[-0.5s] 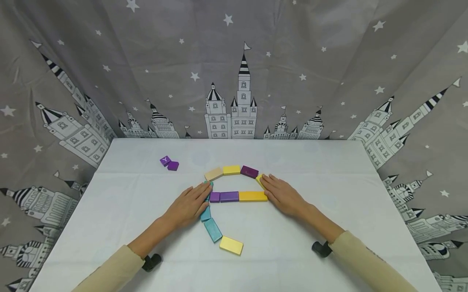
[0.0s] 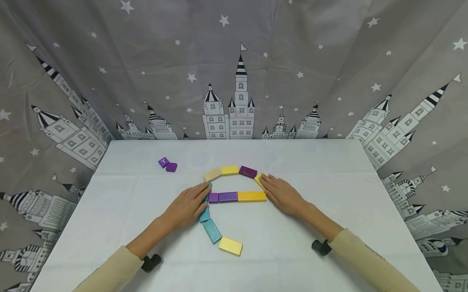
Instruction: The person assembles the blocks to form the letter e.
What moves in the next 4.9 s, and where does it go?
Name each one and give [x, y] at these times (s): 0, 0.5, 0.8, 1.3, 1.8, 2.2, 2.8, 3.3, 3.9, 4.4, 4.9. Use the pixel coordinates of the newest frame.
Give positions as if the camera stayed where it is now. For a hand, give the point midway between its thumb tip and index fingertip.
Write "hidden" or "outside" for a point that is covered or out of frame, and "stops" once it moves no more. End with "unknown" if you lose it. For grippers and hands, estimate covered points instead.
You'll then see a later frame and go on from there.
small purple block with white Y: [163, 162] [163, 162] [163, 162] [163, 162] [164, 162] [164, 159] [208, 185] [237, 219] [248, 243] [249, 247] [248, 249]
left hand: [201, 195] [181, 175] [161, 164] [151, 161] [152, 162] [153, 160] [197, 186] [226, 221] [237, 243] [238, 246] [238, 248]

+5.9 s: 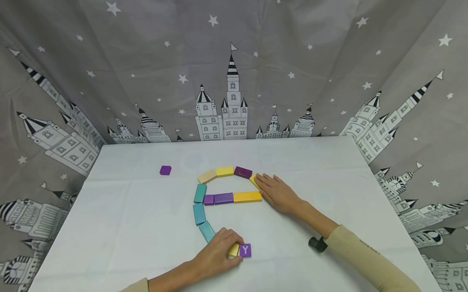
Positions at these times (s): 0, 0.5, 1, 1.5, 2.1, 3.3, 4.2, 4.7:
small plain purple block: [165, 170] [165, 170] [165, 170] [165, 170] [167, 172] [243, 228] [256, 245] [257, 246]
left hand: [234, 251] [231, 236] [185, 180] [156, 169] [157, 173] [233, 230] [247, 247] [248, 248]

